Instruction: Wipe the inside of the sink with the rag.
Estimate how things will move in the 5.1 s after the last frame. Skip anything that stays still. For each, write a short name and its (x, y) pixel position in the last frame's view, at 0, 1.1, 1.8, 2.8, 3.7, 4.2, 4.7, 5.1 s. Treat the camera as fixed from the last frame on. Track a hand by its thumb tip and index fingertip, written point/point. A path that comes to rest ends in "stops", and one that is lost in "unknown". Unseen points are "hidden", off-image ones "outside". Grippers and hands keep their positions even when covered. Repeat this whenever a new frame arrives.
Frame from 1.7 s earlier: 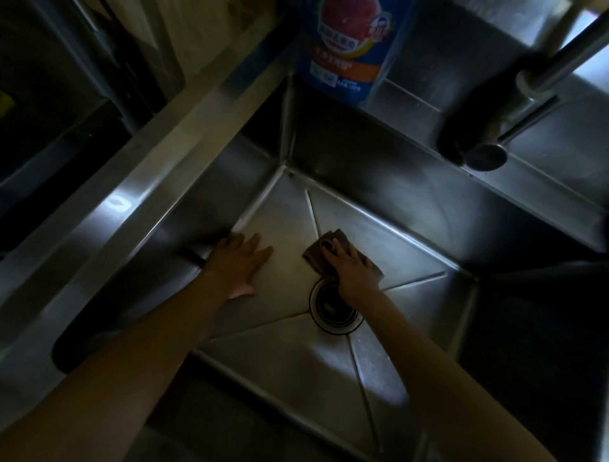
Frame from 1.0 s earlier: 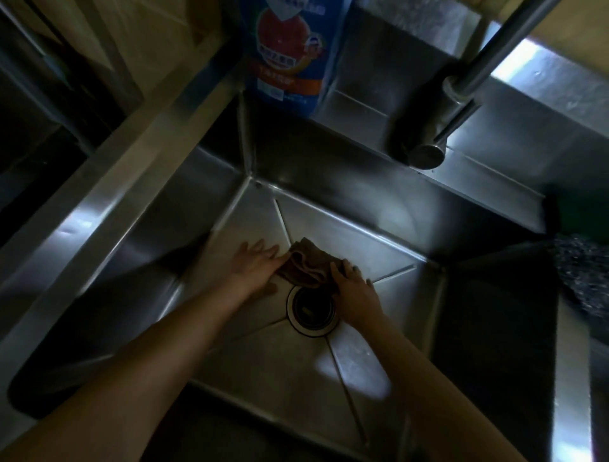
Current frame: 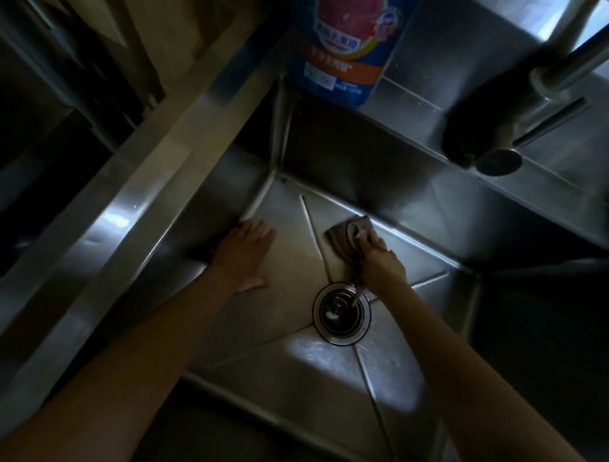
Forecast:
brown rag: (350, 239) (313, 210) (321, 240) (346, 262) (346, 262) (342, 251) (335, 247) (336, 248)
left hand: (270, 281)/(275, 225) (255, 296)/(264, 240) (254, 295)/(264, 241) (293, 297)/(299, 236) (305, 309)/(322, 239) (318, 261)/(329, 227) (316, 260)/(322, 224) (314, 261)/(325, 238)
right hand: (362, 263)/(361, 227) (318, 225)/(307, 188) (328, 254)/(310, 224) (383, 312)/(410, 257) (400, 369)/(448, 309) (351, 280)/(377, 243) (340, 267)/(361, 244) (350, 268)/(360, 249)

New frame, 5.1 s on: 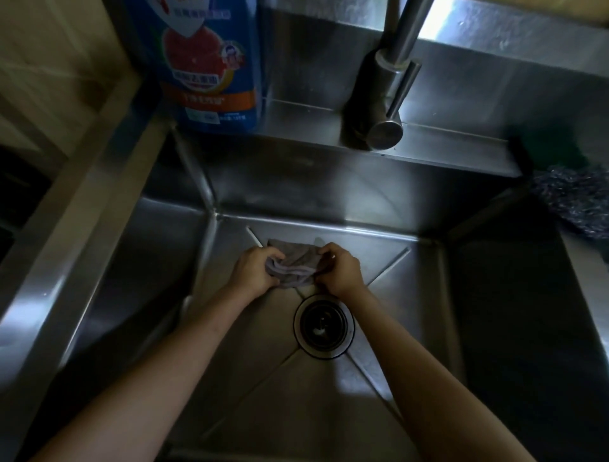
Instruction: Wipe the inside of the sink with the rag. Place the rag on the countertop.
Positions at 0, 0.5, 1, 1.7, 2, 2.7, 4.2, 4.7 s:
brown rag: (297, 264) (304, 280) (309, 281) (308, 290) (307, 298) (253, 429) hidden hidden
left hand: (280, 284)/(283, 259) (278, 294)/(282, 270) (293, 304)/(296, 271) (292, 300)/(293, 276) (282, 306)/(289, 281) (207, 441)/(207, 396) unknown
right hand: (316, 278)/(319, 256) (327, 293)/(329, 273) (321, 301)/(330, 266) (329, 303)/(330, 274) (334, 314)/(332, 279) (325, 428)/(295, 363) unknown

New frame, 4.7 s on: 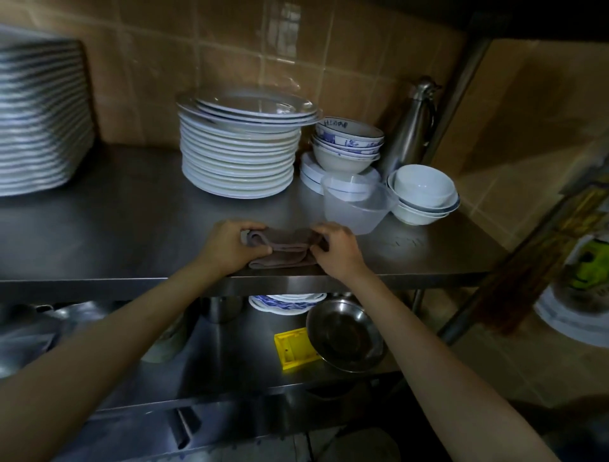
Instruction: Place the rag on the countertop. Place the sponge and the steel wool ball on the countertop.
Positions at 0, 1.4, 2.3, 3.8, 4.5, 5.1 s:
left hand: (269, 252)/(264, 228) (387, 382)/(397, 349) outside outside outside outside
right hand: (313, 247)/(309, 226) (451, 443)/(469, 408) outside unknown

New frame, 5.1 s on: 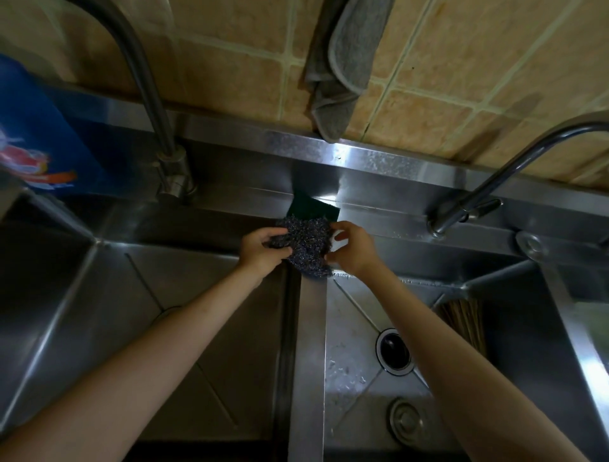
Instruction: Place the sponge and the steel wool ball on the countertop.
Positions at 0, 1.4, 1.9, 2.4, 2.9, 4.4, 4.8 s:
steel wool ball: (305, 245) (281, 239) (265, 242) (235, 258) (179, 315) hidden hidden
green sponge pad: (313, 210) (304, 213) (312, 217) (302, 234) (273, 263) hidden hidden
left hand: (292, 250)/(289, 230) (265, 243)/(265, 222) (249, 246)/(250, 224) (226, 256)/(226, 231) (175, 300)/(165, 270) unknown
right hand: (325, 256)/(332, 226) (322, 228)/(327, 219) (332, 231)/(334, 220) (322, 250)/(324, 239) (296, 279)/(294, 268) unknown

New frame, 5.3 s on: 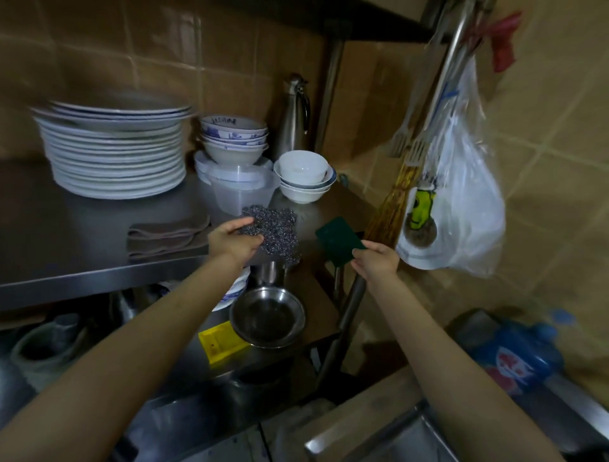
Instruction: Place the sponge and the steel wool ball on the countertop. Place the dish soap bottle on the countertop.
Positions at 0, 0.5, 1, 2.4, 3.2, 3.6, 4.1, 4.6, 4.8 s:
steel wool ball: (270, 231) (271, 222) (275, 222) (280, 224) (279, 233) stops
green sponge pad: (340, 241) (325, 224) (317, 221) stops
left hand: (264, 236)/(254, 217) (265, 232)/(254, 215) (272, 229)/(258, 219) (277, 240)/(264, 214) (355, 318)/(343, 278) (435, 379)/(421, 327) (483, 377)/(479, 331) (484, 380)/(479, 342) (482, 377)/(476, 350)
right hand: (353, 253)/(360, 244) (338, 232)/(344, 223) (331, 227)/(336, 220) (340, 247)/(349, 223) (432, 354)/(454, 313) (489, 410)/(522, 366) (512, 406)/(543, 376) (501, 411)/(531, 389) (498, 403)/(526, 388)

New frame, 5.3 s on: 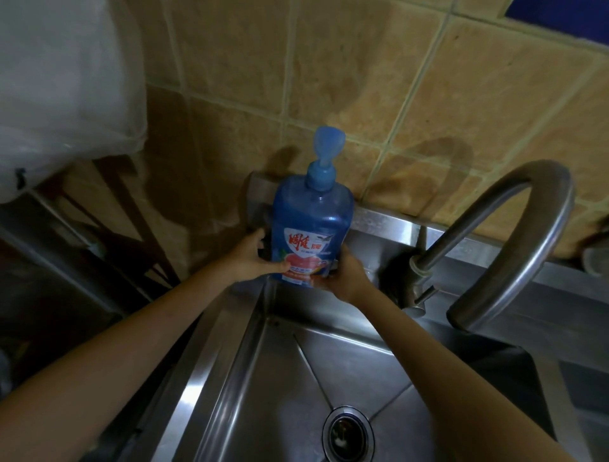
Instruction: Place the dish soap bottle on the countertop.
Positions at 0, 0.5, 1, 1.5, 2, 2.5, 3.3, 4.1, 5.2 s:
blue dish soap bottle: (310, 231) (309, 232) (298, 225) (293, 306) outside hidden hidden hidden hidden
left hand: (295, 269)/(277, 232) (293, 268)/(283, 232) (287, 261)/(276, 232) (282, 327)/(260, 277) outside/(241, 411) outside unknown
right hand: (306, 282)/(325, 245) (307, 281)/(323, 249) (302, 273)/(320, 237) (304, 346)/(316, 300) outside/(318, 419) outside unknown

